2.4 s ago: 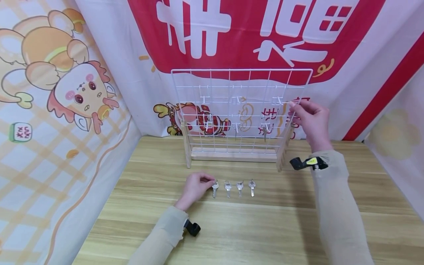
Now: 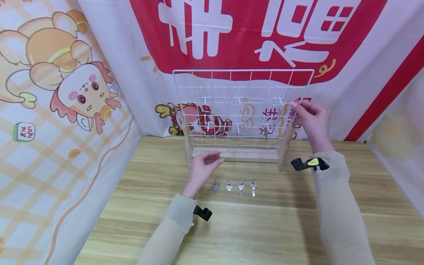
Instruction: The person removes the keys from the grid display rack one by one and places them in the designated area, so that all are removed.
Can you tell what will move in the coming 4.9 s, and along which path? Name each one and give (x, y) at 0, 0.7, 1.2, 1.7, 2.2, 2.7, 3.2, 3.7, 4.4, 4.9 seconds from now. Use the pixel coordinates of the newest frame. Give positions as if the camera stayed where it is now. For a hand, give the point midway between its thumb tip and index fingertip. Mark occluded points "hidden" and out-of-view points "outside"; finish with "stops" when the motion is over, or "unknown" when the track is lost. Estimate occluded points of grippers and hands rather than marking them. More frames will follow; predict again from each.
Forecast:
silver key: (238, 130) (238, 130) (238, 130) (238, 130) (237, 131) (237, 132) (237, 133) (237, 137) (235, 138) (230, 142)
left hand: (218, 156) (222, 151) (225, 142) (231, 132) (233, 129) (233, 129) (233, 131) (232, 133) (231, 134) (226, 138)

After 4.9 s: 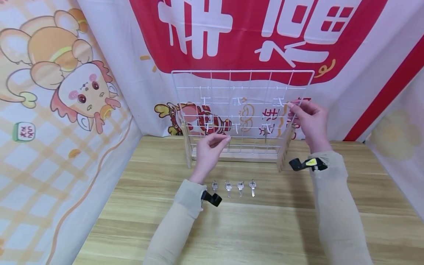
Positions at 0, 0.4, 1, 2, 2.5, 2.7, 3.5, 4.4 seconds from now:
silver key: (229, 142) (221, 152) (209, 168) (203, 187) stops
left hand: (226, 138) (218, 147) (205, 162) (201, 179) (202, 181) (201, 180) (215, 161) (257, 136)

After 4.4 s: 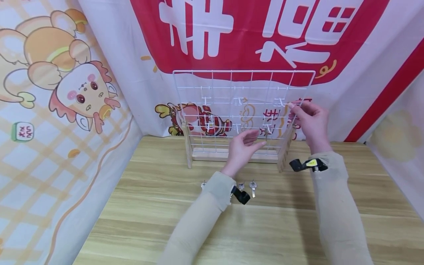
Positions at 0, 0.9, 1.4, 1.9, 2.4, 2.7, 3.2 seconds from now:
silver key: (266, 134) (267, 135) (268, 140) (259, 149) (220, 161) (207, 171) (192, 185)
left hand: (258, 137) (264, 132) (264, 134) (255, 141) (215, 154) (201, 164) (189, 178)

